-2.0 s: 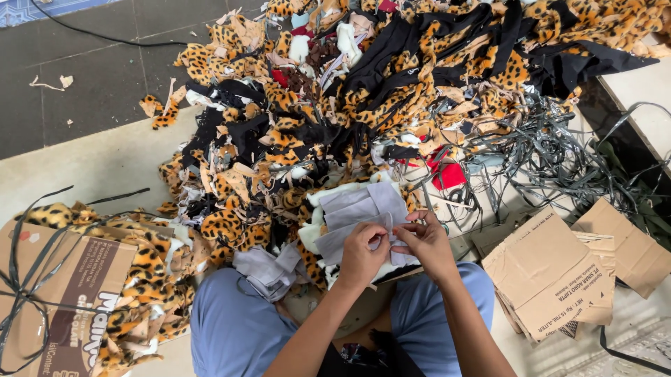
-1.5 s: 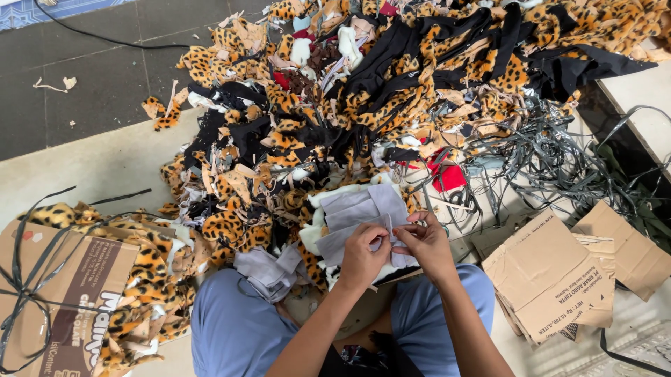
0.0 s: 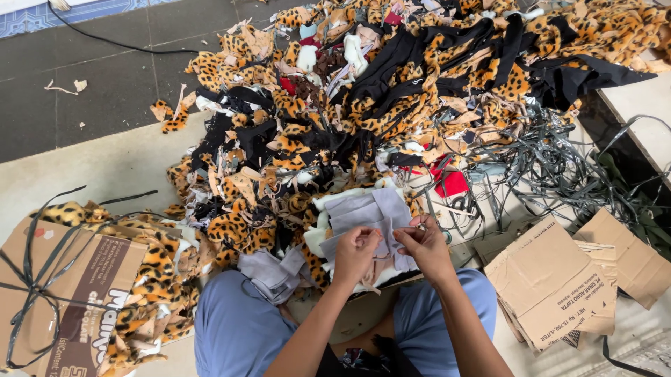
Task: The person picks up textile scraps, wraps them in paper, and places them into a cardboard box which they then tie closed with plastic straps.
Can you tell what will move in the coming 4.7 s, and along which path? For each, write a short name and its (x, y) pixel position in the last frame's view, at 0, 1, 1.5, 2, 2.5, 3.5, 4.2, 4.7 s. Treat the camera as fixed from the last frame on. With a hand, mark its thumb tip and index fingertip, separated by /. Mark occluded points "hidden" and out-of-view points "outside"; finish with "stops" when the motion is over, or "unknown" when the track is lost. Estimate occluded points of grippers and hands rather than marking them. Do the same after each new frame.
bunch of gray fabric scraps: (273, 274) (273, 274) (273, 274) (269, 270) (240, 284) (240, 284) (272, 278) (274, 277)
gray fabric piece: hidden hidden hidden hidden (292, 234) (320, 228) stops
left hand: (382, 234)/(383, 233) (362, 241)/(366, 237) (356, 237)/(355, 227) (295, 262)/(281, 257) (298, 237)/(295, 232) (315, 201)/(317, 200) (278, 245)/(283, 245) (289, 261)/(285, 259)
right hand: (396, 234)/(409, 226) (395, 231)/(394, 213) (358, 227)/(352, 206) (332, 229)/(333, 210) (314, 234)/(316, 209) (337, 248)/(335, 252) (339, 239)/(342, 210) (340, 238)/(347, 209)

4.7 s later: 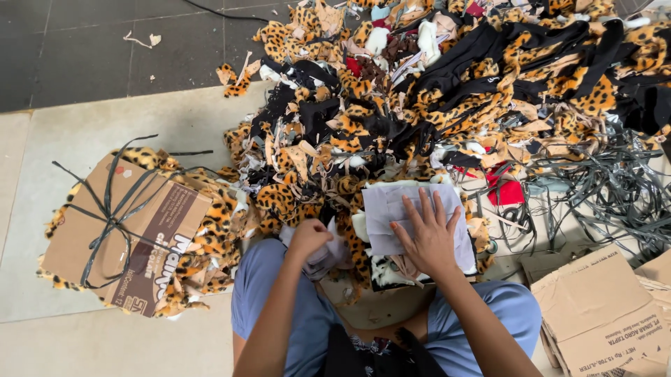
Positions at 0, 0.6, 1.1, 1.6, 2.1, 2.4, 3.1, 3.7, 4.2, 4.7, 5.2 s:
gray fabric piece: hidden (440, 241) (422, 261) (413, 264) (413, 264) (413, 264) (413, 264) hidden hidden hidden hidden
long gray fabric piece: hidden hidden hidden hidden (318, 243) (356, 238) (330, 233) (377, 251) (416, 263) (426, 256) (419, 257)
left hand: (333, 239)/(328, 236) (385, 240)/(382, 210) (382, 259)/(374, 252) (321, 246)/(327, 242) (311, 232)/(312, 226) (352, 226)/(349, 219) (297, 215)/(306, 208) (349, 222)/(345, 218) (378, 265)/(371, 260) (414, 239)/(417, 221) (410, 240)/(413, 218)
right hand: (393, 225)/(403, 197) (418, 242)/(419, 232) (419, 258)/(431, 251) (391, 223)/(401, 196) (390, 225)/(402, 197) (392, 232)/(381, 217) (348, 235)/(352, 231) (405, 263)/(403, 257) (462, 246)/(466, 239) (418, 222)/(423, 198) (413, 223)/(418, 202)

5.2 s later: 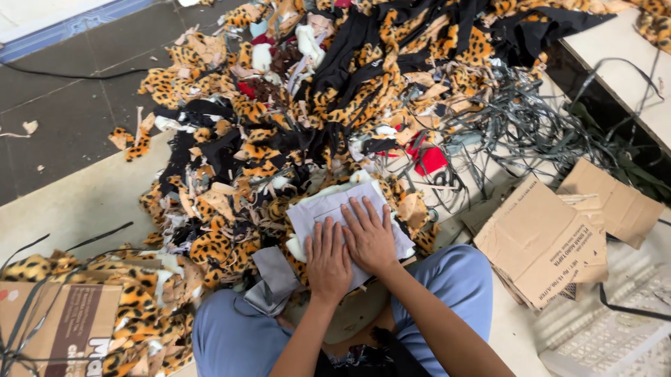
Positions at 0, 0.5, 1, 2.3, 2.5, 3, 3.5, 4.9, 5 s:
printed cardboard sheet: (535, 241) (535, 241) (544, 246) (349, 239) stops
bunch of gray fabric scraps: (272, 281) (272, 281) (272, 281) (272, 281) (272, 281) (263, 275) (190, 239) (191, 258) (191, 258)
long gray fabric piece: (367, 254) (349, 263) (349, 263) hidden hidden hidden hidden hidden hidden
left hand: (345, 246)/(341, 224) (446, 242)/(457, 239) (498, 244)/(495, 241) (336, 292)/(330, 288) (294, 282)/(300, 283) (263, 282)/(257, 265) (192, 254)/(178, 244) (286, 281)/(290, 282) (261, 276)/(263, 285)
right hand: (343, 229)/(340, 207) (471, 237)/(478, 224) (553, 292)/(566, 295) (322, 236)/(322, 210) (322, 236)/(324, 208) (326, 235)/(330, 206) stops

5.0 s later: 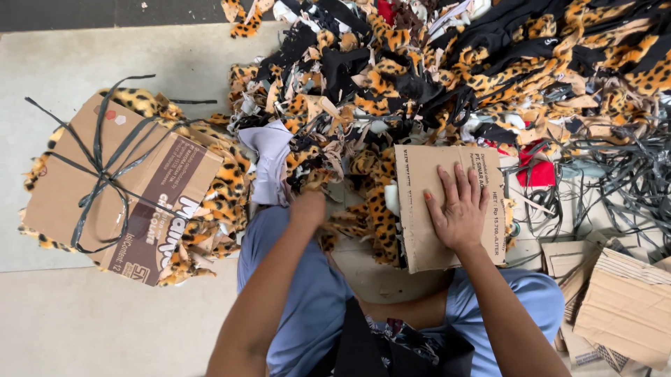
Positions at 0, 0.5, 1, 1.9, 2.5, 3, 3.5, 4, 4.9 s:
black plastic strap: hidden hidden hidden (391, 124) (393, 105) (462, 69) outside (508, 122) (382, 4)
left hand: (318, 205)/(317, 215) (336, 208)/(337, 205) (346, 168)/(345, 151) (388, 121)/(381, 143) (394, 121)/(392, 119) outside/(557, 21) outside (374, 74)/(366, 102) outside
right hand: (425, 195)/(440, 170) (424, 194)/(440, 168) (426, 196)/(442, 169) (415, 205)/(429, 179) (414, 198)/(427, 174) (400, 98)/(419, 114) (583, 48)/(550, 60) outside (454, 155)/(452, 129)

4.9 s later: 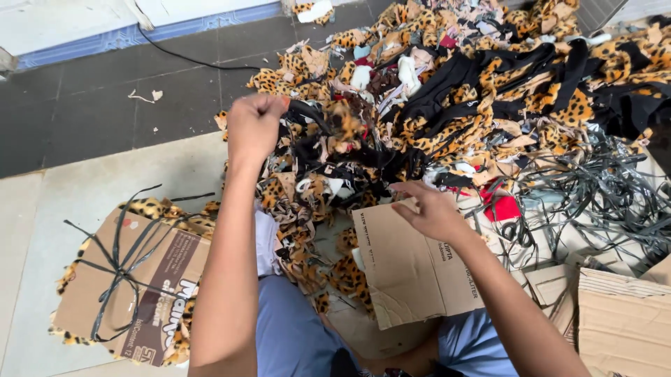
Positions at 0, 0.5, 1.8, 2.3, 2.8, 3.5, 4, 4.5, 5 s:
black plastic strap: (312, 115) (395, 180) (526, 172) (663, 210) (509, 264) (521, 251) (543, 251) (617, 244) (470, 178)
left hand: (281, 106)/(290, 112) (452, 181)/(461, 201) (306, 161)/(305, 167) (520, 184)/(521, 180) (485, 245)/(480, 244) (507, 238)/(504, 247) (550, 250)/(545, 251) (611, 242)/(646, 228) (313, 101)/(330, 108)
right hand: (395, 208)/(390, 188) (397, 156)/(397, 126) unknown

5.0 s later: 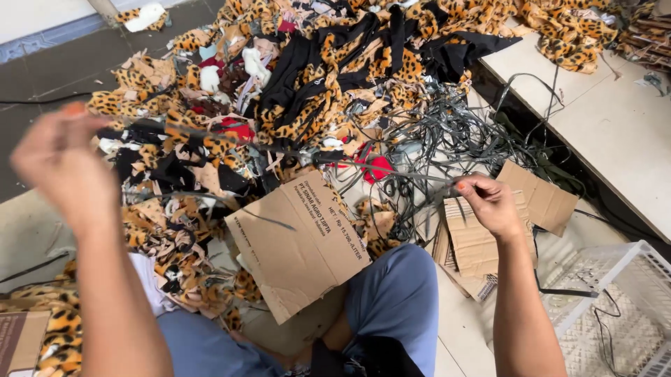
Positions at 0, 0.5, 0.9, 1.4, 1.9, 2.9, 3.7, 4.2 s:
black plastic strap: (294, 153) (320, 209) (279, 177) (274, 196) (277, 201) (262, 184) (282, 215) (280, 218)
left hand: (77, 117)/(104, 120) (320, 243)/(319, 193) (198, 207)/(204, 205) (245, 211)/(249, 209) (256, 203)/(261, 204) (253, 187)/(258, 189) (248, 230)/(250, 231) (252, 240)/(255, 242)
right hand: (461, 182)/(457, 185) (345, 196)/(344, 198) (359, 156)/(359, 155) (300, 167)/(306, 171) (291, 191)/(291, 192) (269, 178)/(275, 181) (308, 200)/(311, 197) (306, 203)/(309, 206)

